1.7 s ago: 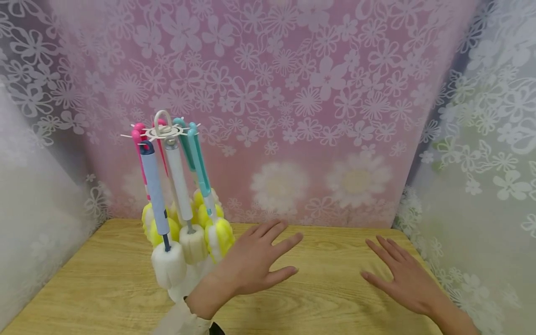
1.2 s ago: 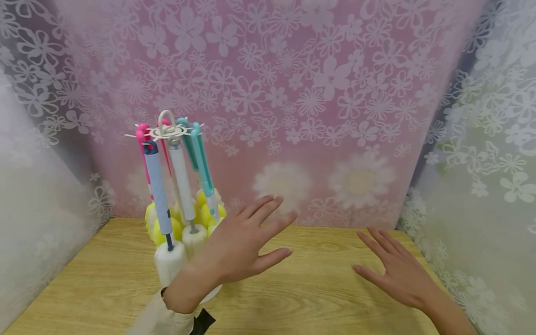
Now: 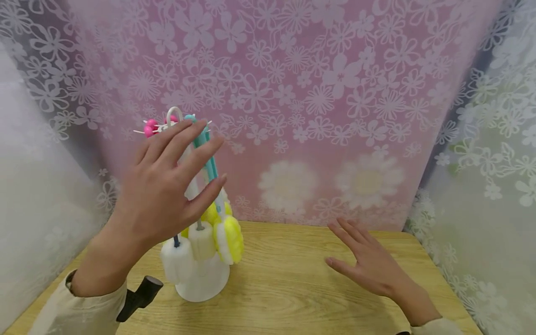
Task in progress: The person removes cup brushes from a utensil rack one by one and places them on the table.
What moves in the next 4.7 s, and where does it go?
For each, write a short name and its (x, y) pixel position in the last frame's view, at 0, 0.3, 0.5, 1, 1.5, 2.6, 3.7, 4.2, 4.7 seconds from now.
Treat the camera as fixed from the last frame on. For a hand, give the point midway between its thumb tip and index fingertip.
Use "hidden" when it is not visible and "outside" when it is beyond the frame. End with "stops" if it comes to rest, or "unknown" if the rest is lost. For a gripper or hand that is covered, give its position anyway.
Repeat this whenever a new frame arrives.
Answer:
teal-handled yellow sponge brush: (219, 199) (219, 199) (219, 199) (219, 199) (219, 199) (219, 199) (214, 196) (228, 194) (266, 220)
left hand: (227, 160) (204, 142) (199, 141) (198, 140) (194, 136) (190, 135) stops

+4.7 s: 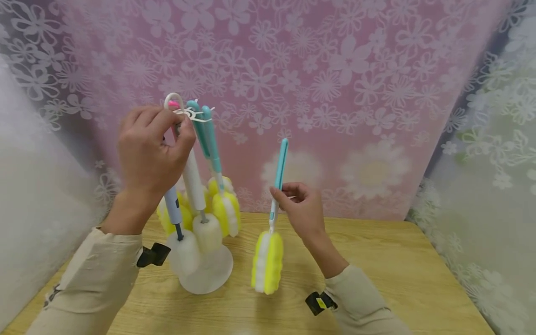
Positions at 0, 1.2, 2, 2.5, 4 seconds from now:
teal-handled yellow sponge brush: (273, 214) (257, 264) (250, 266) stops
teal-handled yellow sponge brush: (219, 179) (219, 179) (219, 179) (219, 179) (211, 190)
right hand: (279, 191) (264, 242) (260, 246) (272, 225) (213, 175)

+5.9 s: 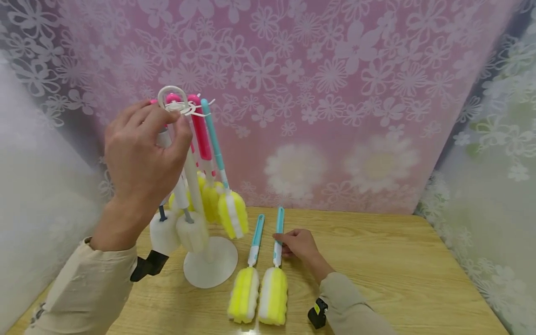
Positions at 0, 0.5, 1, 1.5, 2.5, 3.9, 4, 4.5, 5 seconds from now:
teal-handled yellow sponge brush: (224, 175) (224, 175) (224, 175) (224, 175) (224, 175) (206, 183) (206, 183) (210, 186) (271, 191)
right hand: (283, 238) (278, 243) (278, 245) (282, 242) (281, 208) (210, 170) (209, 170) (213, 169) (276, 165)

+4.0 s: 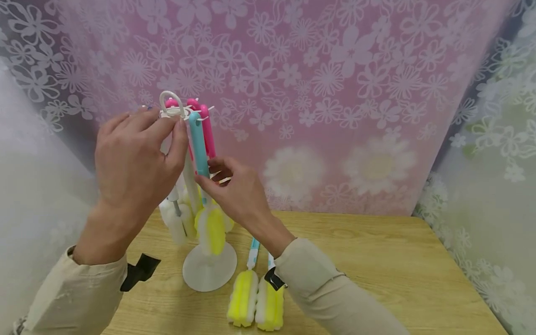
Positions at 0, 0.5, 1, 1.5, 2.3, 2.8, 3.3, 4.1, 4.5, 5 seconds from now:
teal-handled yellow sponge brush: (204, 186) (208, 189) (269, 194) (303, 244) (298, 267) stops
left hand: (186, 120) (185, 119) (184, 121) (184, 121) (184, 121) (185, 121) (186, 122) (171, 122) (173, 125) (186, 124)
right hand: (207, 173) (211, 172) (274, 168) (309, 215) (301, 245) (297, 249) (303, 247) (305, 230) (287, 221) (241, 189)

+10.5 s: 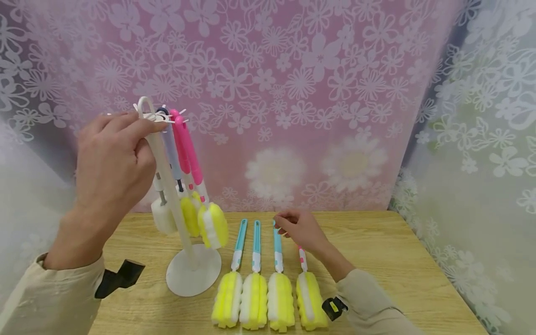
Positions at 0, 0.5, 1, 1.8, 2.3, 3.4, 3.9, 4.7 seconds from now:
pink-handled yellow sponge brush: (200, 185) (200, 185) (196, 186) (220, 182) (309, 185) (331, 265) (327, 266) (327, 268)
left hand: (157, 130) (166, 132) (168, 125) (165, 127) (165, 128) (166, 125) (166, 126) (161, 129)
right hand: (280, 219) (234, 194) (202, 180) (225, 177) (315, 172) (332, 249) (328, 251) (340, 229)

